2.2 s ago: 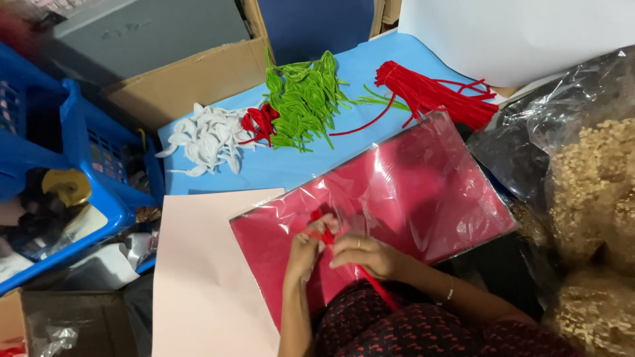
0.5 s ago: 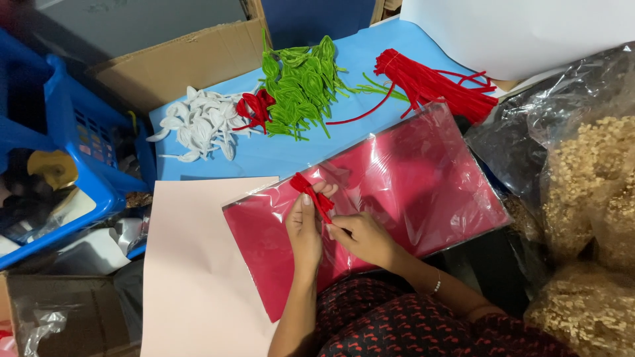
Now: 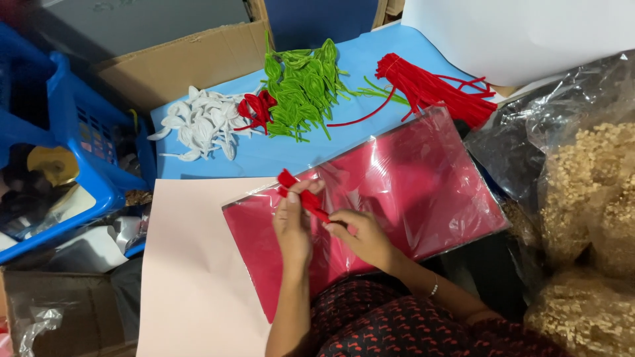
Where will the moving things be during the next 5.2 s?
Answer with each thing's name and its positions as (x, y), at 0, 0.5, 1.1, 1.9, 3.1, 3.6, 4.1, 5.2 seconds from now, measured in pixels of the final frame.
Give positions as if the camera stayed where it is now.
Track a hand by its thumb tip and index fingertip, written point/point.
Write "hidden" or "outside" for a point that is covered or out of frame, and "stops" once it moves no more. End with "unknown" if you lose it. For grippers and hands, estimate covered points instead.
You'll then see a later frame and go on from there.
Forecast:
red pipe cleaner petal: (310, 201) (288, 217) (311, 220) (324, 218) (323, 217) (317, 219) (309, 202) (320, 198)
left hand: (291, 195)/(308, 181) (267, 215)/(287, 210) (286, 222)/(311, 219) (312, 221)/(334, 220) (308, 215)/(330, 210) (305, 216)/(326, 210) (301, 200)/(313, 186) (308, 191)/(312, 188)
right hand: (328, 224)/(326, 226) (325, 229)/(323, 228) (337, 234)/(340, 230) (335, 234)/(328, 215) (336, 256)/(338, 240) (336, 243)/(339, 252) (330, 232)/(332, 208) (346, 186)/(338, 184)

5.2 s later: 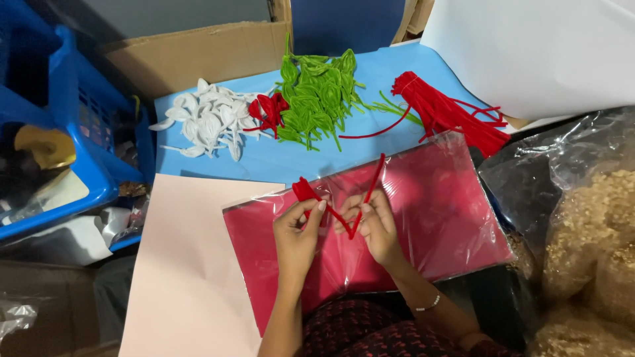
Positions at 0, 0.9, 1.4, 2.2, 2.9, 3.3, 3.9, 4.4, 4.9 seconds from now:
red pipe cleaner petal: (335, 214) (349, 200) (358, 205) (360, 215) (366, 226) (373, 213) (363, 208) (346, 219) (352, 233)
left hand: (325, 206)/(329, 203) (335, 221)/(349, 210) (344, 229)/(362, 218) (349, 235)/(360, 229) (347, 254)/(369, 254) (359, 250)/(379, 246) (352, 240)/(372, 237) (339, 244)/(354, 247) (331, 251)/(342, 255)
right hand: (363, 204)/(354, 200) (380, 201)/(381, 199) (393, 203)/(392, 203) (370, 211)/(363, 206) (357, 211)/(363, 221) (382, 182)/(380, 188) (351, 216)/(351, 211) (338, 233)/(343, 225) (347, 237)/(352, 238)

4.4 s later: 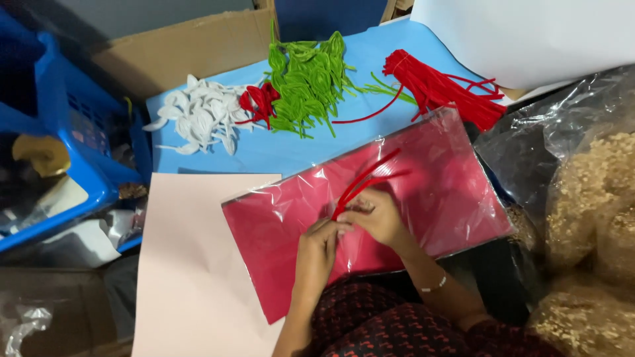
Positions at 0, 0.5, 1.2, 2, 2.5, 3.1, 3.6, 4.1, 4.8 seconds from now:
red pipe cleaner petal: (342, 204) (350, 218) (346, 220) (354, 229) (353, 229) (357, 233) (357, 237) stops
left hand: (337, 229)/(352, 231) (330, 237)/(340, 240) (339, 241)/(345, 251) (346, 242)/(344, 233) (347, 244)/(346, 234) (350, 242)/(349, 237) stops
right hand: (336, 219)/(340, 211) (345, 222)/(350, 223) (342, 230)/(342, 225) (347, 234)/(357, 235) (349, 231)/(348, 232) (352, 234)/(352, 232) (349, 239)/(351, 237) stops

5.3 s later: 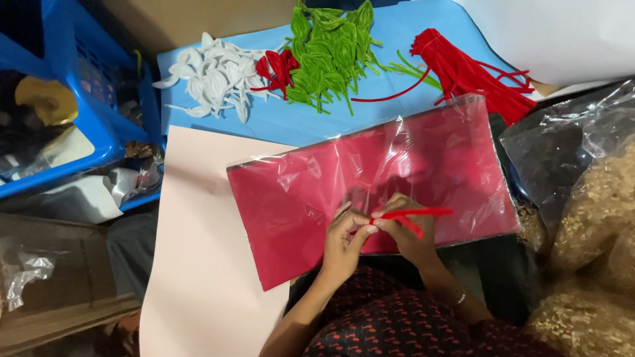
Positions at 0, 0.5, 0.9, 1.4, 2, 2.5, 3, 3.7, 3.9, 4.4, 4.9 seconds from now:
red pipe cleaner petal: (379, 218) (367, 191) (367, 183) (361, 186) (342, 205) (348, 221) (357, 238) (351, 213) (358, 200) (346, 195) (359, 192)
left hand: (375, 225)/(371, 227) (362, 200)/(360, 197) (361, 199)/(361, 194) (354, 196)/(357, 196) (340, 213)/(345, 207) (342, 227)/(341, 225) (352, 249)/(362, 243) (349, 218)/(352, 226) (333, 202)/(333, 205) (345, 199)/(345, 197) (343, 188)/(341, 191)
right hand: (370, 218)/(377, 221) (360, 190)/(364, 197) (363, 183)/(362, 181) (360, 186)/(363, 178) (345, 202)/(344, 198) (350, 236)/(358, 227) (360, 260)/(366, 247) (357, 223)/(361, 224) (356, 205)/(357, 207) (362, 186)/(351, 189) (354, 191)/(349, 192)

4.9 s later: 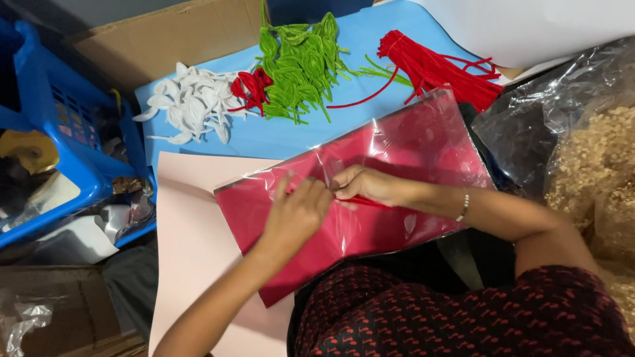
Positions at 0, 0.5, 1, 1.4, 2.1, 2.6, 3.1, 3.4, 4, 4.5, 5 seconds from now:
red pipe cleaner petal: (342, 197) (310, 189) (342, 158) (350, 166) (328, 199) (330, 192) (331, 200) (340, 202) (342, 198) (338, 198) (345, 197)
left hand: (325, 195)/(324, 199) (309, 195)/(306, 170) (334, 204)/(347, 185) (338, 203)/(346, 200) (308, 189)/(309, 182) (336, 193)/(326, 186) (325, 185)/(325, 184) (319, 185)/(324, 183) (325, 186)/(322, 183) (324, 182)/(319, 175) (336, 189)/(334, 179)
right hand: (338, 197)/(333, 198) (320, 190)/(322, 187) (346, 164)/(342, 164) (355, 171)/(350, 171) (331, 211)/(345, 215) (334, 204)/(336, 200) (341, 196)/(340, 194) (351, 188)/(345, 187) (346, 194)/(346, 187) (341, 201)/(340, 193) (350, 197)/(345, 183)

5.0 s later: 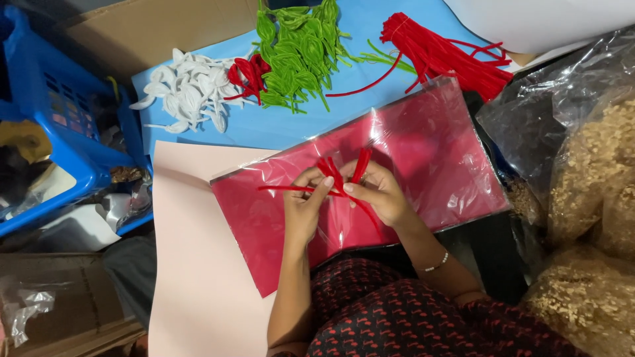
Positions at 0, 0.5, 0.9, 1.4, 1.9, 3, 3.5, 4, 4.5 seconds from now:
red pipe cleaner petal: (339, 186) (345, 194) (344, 189) (351, 190) (345, 181) (337, 180) (337, 181) (336, 176) (339, 174)
left hand: (330, 178)/(329, 167) (337, 182)/(330, 161) (332, 180)/(332, 168) (335, 179)/(340, 176) (335, 180)/(325, 152) (333, 169)/(339, 156) (329, 169)/(328, 159) (321, 162)/(303, 138) (330, 173)/(330, 153)
right hand: (344, 187)/(340, 171) (347, 187)/(345, 178) (343, 192)/(343, 179) (351, 186)/(348, 181) (347, 174)/(344, 167) (339, 181)/(335, 174) (337, 181)/(332, 168) (333, 184)/(332, 173) (342, 175)/(343, 176)

